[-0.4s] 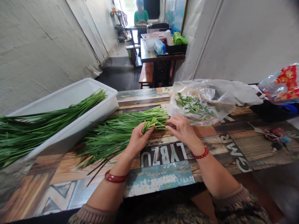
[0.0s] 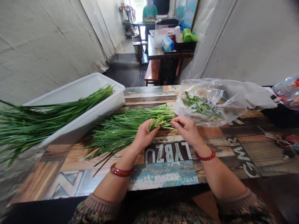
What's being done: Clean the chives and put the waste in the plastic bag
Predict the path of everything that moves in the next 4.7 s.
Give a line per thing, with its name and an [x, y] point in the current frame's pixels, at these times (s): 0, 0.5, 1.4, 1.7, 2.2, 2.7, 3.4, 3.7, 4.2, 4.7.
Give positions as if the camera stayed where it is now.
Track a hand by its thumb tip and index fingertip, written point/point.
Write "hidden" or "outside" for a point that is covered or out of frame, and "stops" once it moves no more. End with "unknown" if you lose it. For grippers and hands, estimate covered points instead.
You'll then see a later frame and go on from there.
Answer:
long single chive leaf: hidden hidden hidden hidden [188, 177] [152, 143] [156, 155] stops
left hand: [160, 126]/[161, 126] [160, 128]/[159, 129] [160, 128]/[158, 130] [163, 133]/[160, 133] [162, 131]/[161, 132] [160, 127]/[158, 132] [163, 132]/[162, 132] [163, 132]/[162, 133] stops
right hand: [173, 122]/[172, 125] [178, 118]/[175, 122] [184, 115]/[183, 115] [187, 113]/[187, 113] [181, 121]/[181, 121] [175, 125]/[174, 125] [172, 128]/[167, 127] [173, 126]/[168, 126] [170, 124]/[168, 123] [172, 119]/[169, 124]

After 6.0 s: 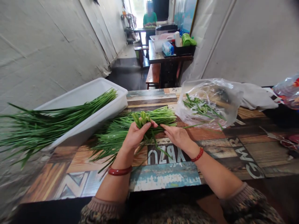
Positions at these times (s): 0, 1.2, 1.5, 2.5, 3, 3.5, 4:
thick bunch of green chives: [144, 128] hidden hidden hidden outside [61, 119] [53, 118]
left hand: [152, 123]/[155, 125] [129, 96]/[134, 103] [135, 96]/[139, 105] [66, 67]/[84, 91] [102, 74]/[110, 78] [109, 102]/[103, 100] [132, 104]/[133, 100]
right hand: [166, 132]/[161, 125] [168, 129]/[160, 125] [159, 137]/[156, 134] [165, 136]/[168, 141] [164, 140]/[167, 143] [164, 138]/[167, 143] [167, 134]/[167, 139]

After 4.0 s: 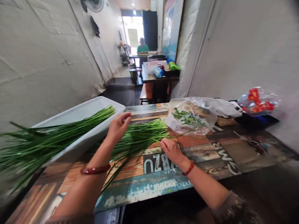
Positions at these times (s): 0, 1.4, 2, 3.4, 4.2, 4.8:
left hand: [131, 119]/[132, 115] [146, 134]/[148, 133] [147, 135]/[150, 134] [153, 137]/[152, 139] [147, 136]/[148, 137] [145, 133]/[146, 136]
right hand: [161, 143]/[161, 148] [184, 122]/[181, 121] [166, 140]/[165, 138] [169, 127]/[166, 128] [168, 128]/[166, 131] [165, 138]/[165, 137]

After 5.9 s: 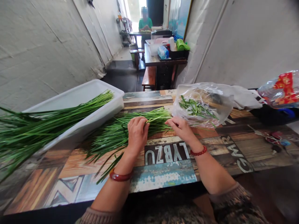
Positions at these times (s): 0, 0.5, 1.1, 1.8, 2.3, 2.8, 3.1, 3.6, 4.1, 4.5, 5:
left hand: [149, 124]/[149, 124] [149, 125]/[151, 124] [158, 130]/[158, 130] [150, 125]/[150, 128] [153, 126]/[154, 127] [156, 130]/[156, 131] [147, 123]/[148, 127] [153, 127]/[155, 129] [157, 130]/[154, 134] stops
right hand: [168, 122]/[166, 125] [168, 132]/[169, 130] [165, 127]/[165, 130] [168, 130]/[169, 129] [166, 128]/[164, 130] [165, 126]/[166, 131] [167, 128]/[167, 130] [166, 131]/[166, 131] [166, 124]/[165, 126] [165, 126]/[164, 126] [173, 117]/[172, 120]

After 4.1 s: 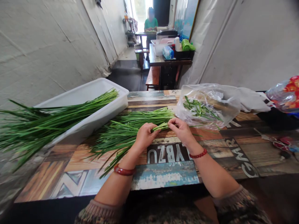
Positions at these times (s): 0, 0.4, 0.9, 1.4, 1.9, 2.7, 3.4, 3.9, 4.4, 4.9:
left hand: [160, 129]/[157, 133] [160, 128]/[158, 133] [159, 128]/[157, 132] [160, 129]/[157, 132] [160, 129]/[157, 132] [155, 129]/[160, 128] [154, 123]/[155, 124] [156, 124]/[157, 125] [155, 122]/[156, 126] [162, 128]/[159, 132]
right hand: [169, 123]/[169, 125] [168, 125]/[168, 125] [176, 117]/[176, 120] [171, 124]/[169, 123] [171, 121]/[171, 123] [198, 109]/[196, 103] [170, 126]/[167, 126] [170, 128]/[169, 126] [170, 122]/[170, 124] [172, 120]/[171, 117]

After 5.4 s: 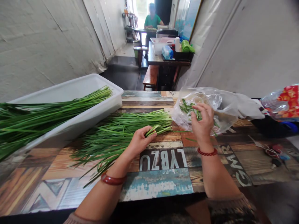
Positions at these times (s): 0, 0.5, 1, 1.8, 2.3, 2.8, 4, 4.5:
left hand: [156, 133]/[153, 138] [157, 133]/[154, 138] [155, 138]/[157, 136] [154, 138]/[155, 139] [148, 129]/[148, 121] [150, 128]/[153, 129] [155, 132]/[153, 138] [155, 132]/[152, 139]
right hand: [191, 112]/[192, 109] [169, 126]/[166, 124] [166, 128]/[161, 126] [165, 134]/[157, 117] [168, 128]/[166, 129] [166, 128]/[166, 130] [188, 116]/[183, 119] [167, 129]/[167, 127]

